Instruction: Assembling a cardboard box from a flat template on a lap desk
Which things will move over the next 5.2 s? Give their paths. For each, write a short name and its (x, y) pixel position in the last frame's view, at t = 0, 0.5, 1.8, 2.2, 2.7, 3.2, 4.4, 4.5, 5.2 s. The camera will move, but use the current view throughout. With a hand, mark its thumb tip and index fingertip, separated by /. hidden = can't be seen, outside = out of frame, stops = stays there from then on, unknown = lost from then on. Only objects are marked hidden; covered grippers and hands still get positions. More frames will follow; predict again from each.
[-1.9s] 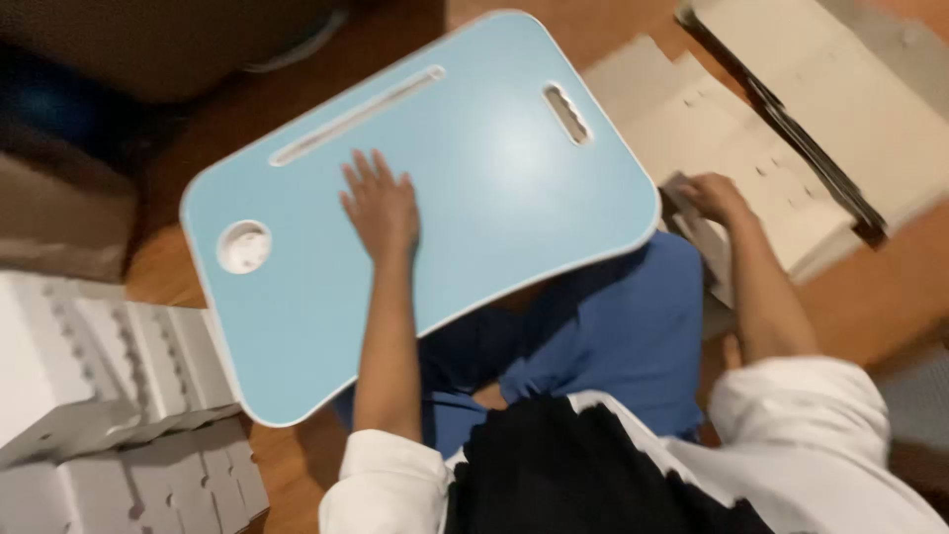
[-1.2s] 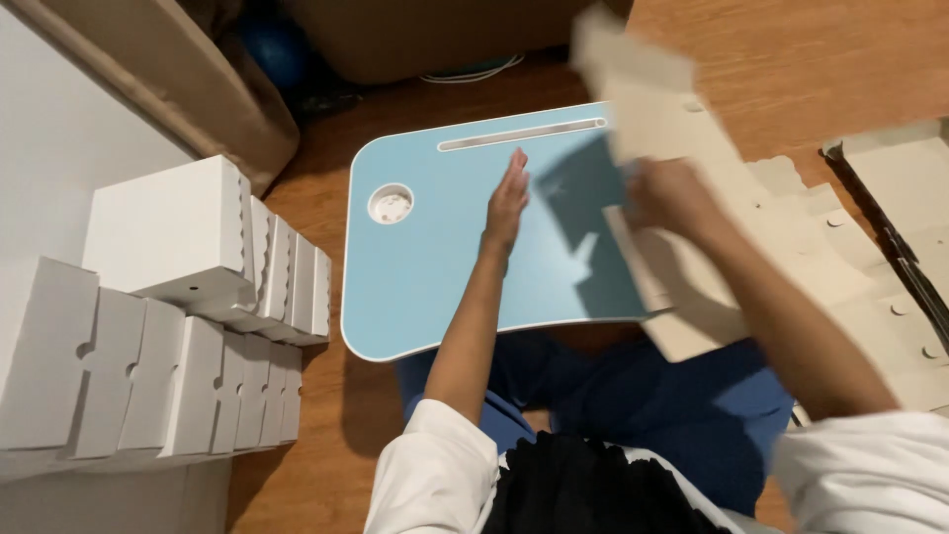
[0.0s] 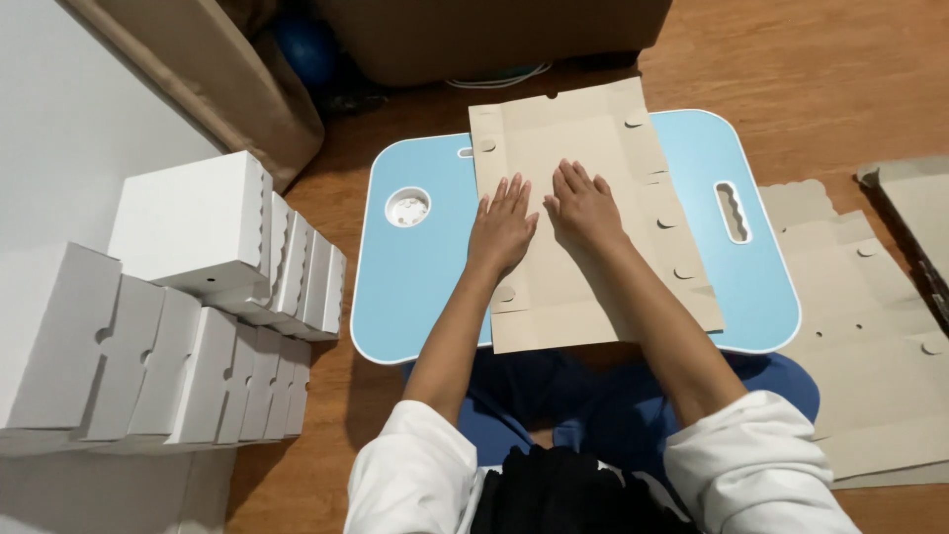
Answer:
flat cardboard box template, tan inside and white outside: (581, 217) (580, 217) (585, 220) (590, 219) (589, 217) (590, 216) (585, 204) (585, 213) (585, 264)
left hand: (538, 214)/(528, 185) (537, 215)/(528, 185) (517, 314)/(517, 277) (574, 347)/(579, 310) (576, 364)/(576, 308) (567, 372)/(553, 305) (588, 328)/(569, 293) (580, 350)/(567, 300) (511, 358)/(530, 330)
right hand: (546, 196)/(556, 172) (600, 301)/(599, 257) (657, 309)/(646, 279) (622, 314)/(619, 284) (577, 376)/(591, 303) (594, 359)/(625, 294) (662, 160)/(704, 128) (649, 163)/(686, 138) (704, 374)/(676, 340)

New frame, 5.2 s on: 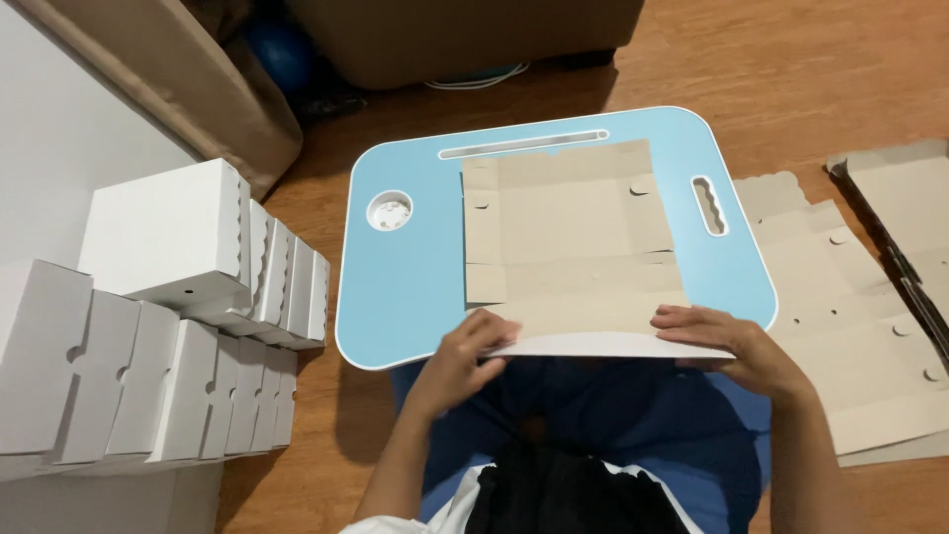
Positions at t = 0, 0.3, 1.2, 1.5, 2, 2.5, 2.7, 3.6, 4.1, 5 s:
flat cardboard box template, tan inside and white outside: (569, 260) (572, 246) (568, 232) (572, 234) (569, 237) (569, 234) (567, 234) (571, 234) (570, 254) (573, 251)
left hand: (501, 355)/(519, 326) (486, 284)/(463, 241) (568, 279)/(566, 238) (563, 296)/(567, 264) (517, 287)/(510, 251) (538, 287)/(533, 252) (508, 284)/(496, 247) (580, 291)/(571, 249) (582, 292)/(566, 262) (548, 250)/(542, 212)
right hand: (688, 362)/(660, 330) (677, 286)/(680, 281) (645, 237)/(671, 211) (536, 270)/(538, 244) (597, 274)/(622, 235) (556, 272)/(565, 240) (615, 253)/(639, 222) (568, 194)/(583, 164) (580, 198)/(579, 201) (542, 226)/(548, 204)

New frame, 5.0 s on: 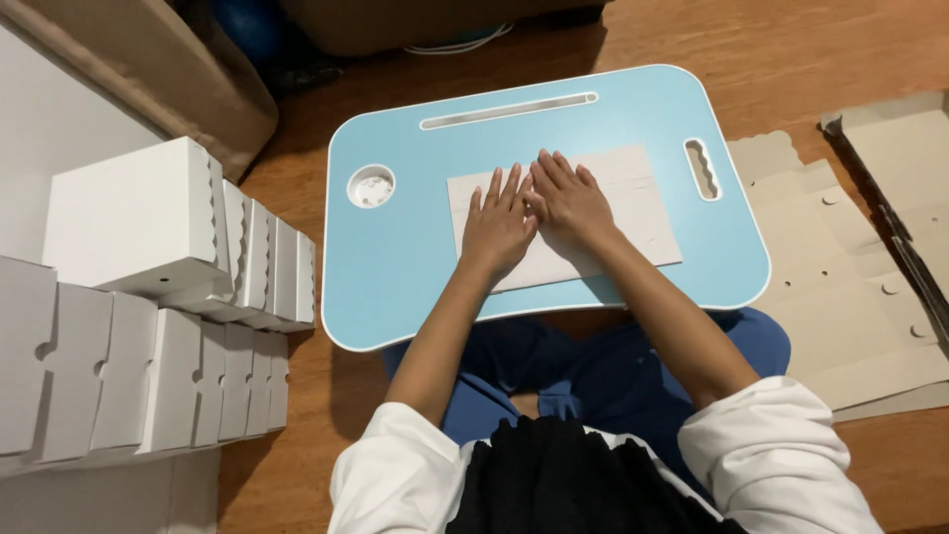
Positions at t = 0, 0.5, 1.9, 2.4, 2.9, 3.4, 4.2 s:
flat cardboard box template, tan inside and white outside: (562, 217) (557, 218) (566, 223) (566, 192) (553, 177) (552, 178) (552, 194)
left hand: (537, 217)/(529, 177) (497, 208)/(477, 176) (460, 194)/(433, 161) (441, 175)/(421, 151) (449, 217)/(457, 209) (501, 272)/(481, 234) (481, 307)/(457, 290)
right hand: (529, 191)/(534, 168) (557, 176)/(581, 146) (618, 179)/(636, 163) (626, 170)/(647, 156) (628, 258)/(633, 259) (607, 246)/(619, 205) (663, 292)/(680, 279)

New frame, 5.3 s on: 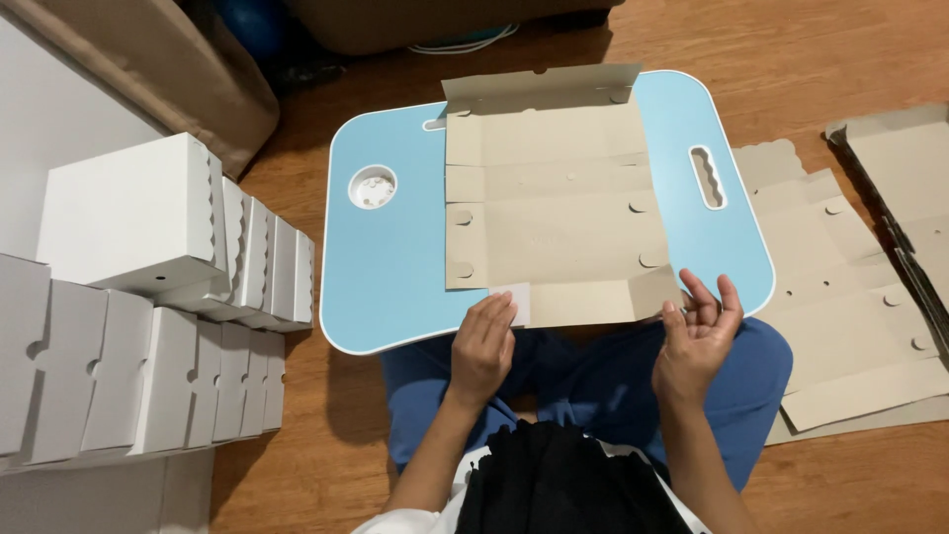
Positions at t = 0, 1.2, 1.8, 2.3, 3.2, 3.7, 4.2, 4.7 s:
left hand: (507, 317)/(517, 305) (582, 351)/(589, 292) (582, 354)/(594, 294) (586, 359)/(601, 301) (587, 357)/(597, 308) (491, 267)/(461, 230) (536, 249)/(509, 204) (555, 258)/(531, 218)
right hand: (669, 303)/(725, 281) (590, 307)/(590, 297) (628, 253)/(648, 228) (649, 246)/(664, 222) (591, 246)/(597, 222) (573, 256)/(591, 225) stops

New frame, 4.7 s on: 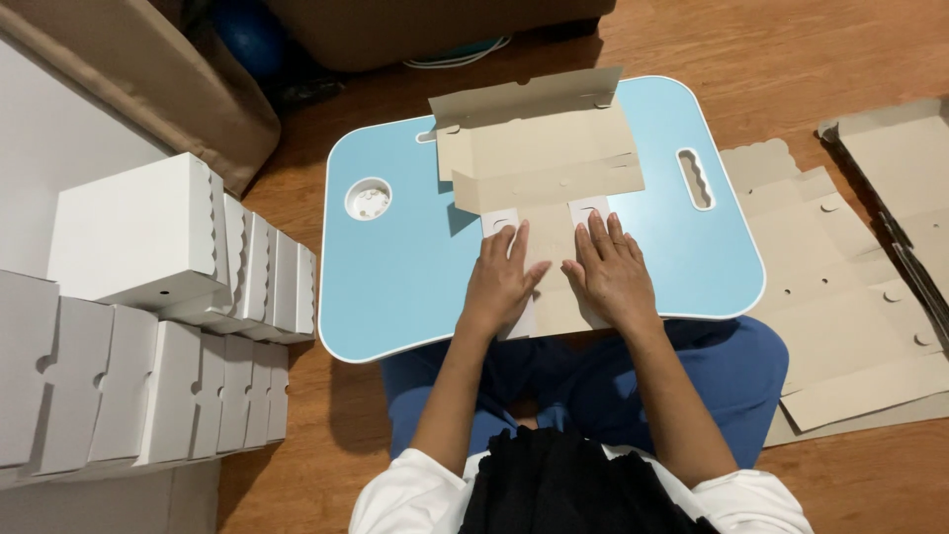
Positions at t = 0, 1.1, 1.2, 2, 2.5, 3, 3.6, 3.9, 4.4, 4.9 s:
left hand: (548, 262)/(524, 223) (595, 295)/(590, 248) (595, 296)/(588, 253) (596, 301)/(590, 257) (594, 298)/(594, 264) (483, 204)/(463, 179) (567, 246)/(547, 203) (580, 251)/(569, 216) stops
right hand: (563, 261)/(579, 228) (595, 248)/(593, 241) (593, 248)/(589, 250) (642, 184)/(647, 159) (565, 211)/(582, 185) (559, 211)/(574, 183) (562, 201)/(562, 190) (576, 196)/(574, 182) (570, 169)/(611, 117) (599, 153)/(602, 111)

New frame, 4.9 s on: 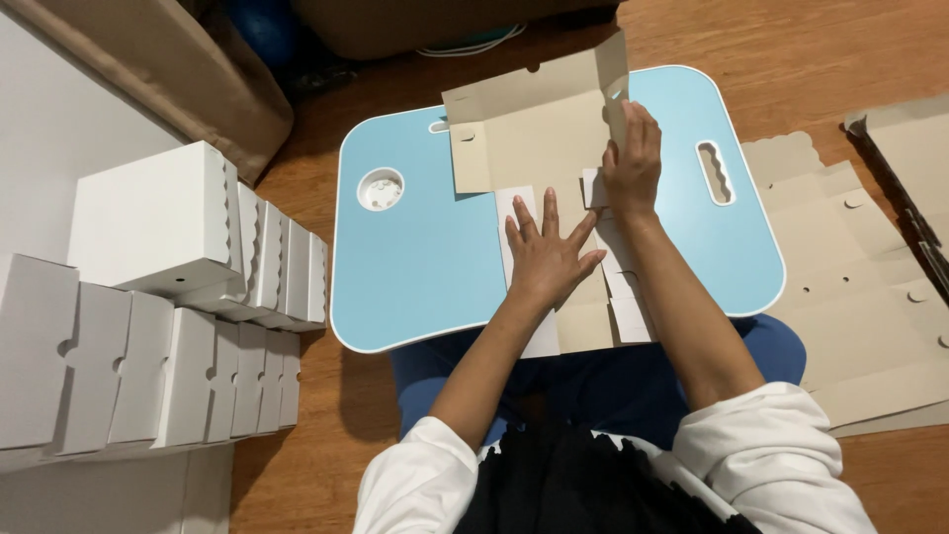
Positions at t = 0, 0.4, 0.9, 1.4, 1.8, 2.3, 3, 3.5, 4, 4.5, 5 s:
flat cardboard box template, tan inside and white outside: (553, 202) (550, 207) (545, 209) (555, 211) (554, 222) (553, 223) (558, 230) (544, 236) stops
left hand: (603, 248)/(593, 211) (597, 255)/(584, 221) (467, 172)/(438, 153) (545, 181)/(526, 159) (513, 156)/(516, 168) (550, 184)/(516, 156) (558, 186)/(524, 159) (459, 141)/(423, 126) (465, 157)/(436, 132) (479, 135)/(461, 116) (472, 131)/(450, 110)
right hand: (621, 145)/(626, 101) (562, 168)/(570, 139) (563, 164)/(570, 144) (563, 167)/(572, 146) (559, 175)/(570, 158) (561, 169)/(587, 145) (577, 137)/(585, 117) stops

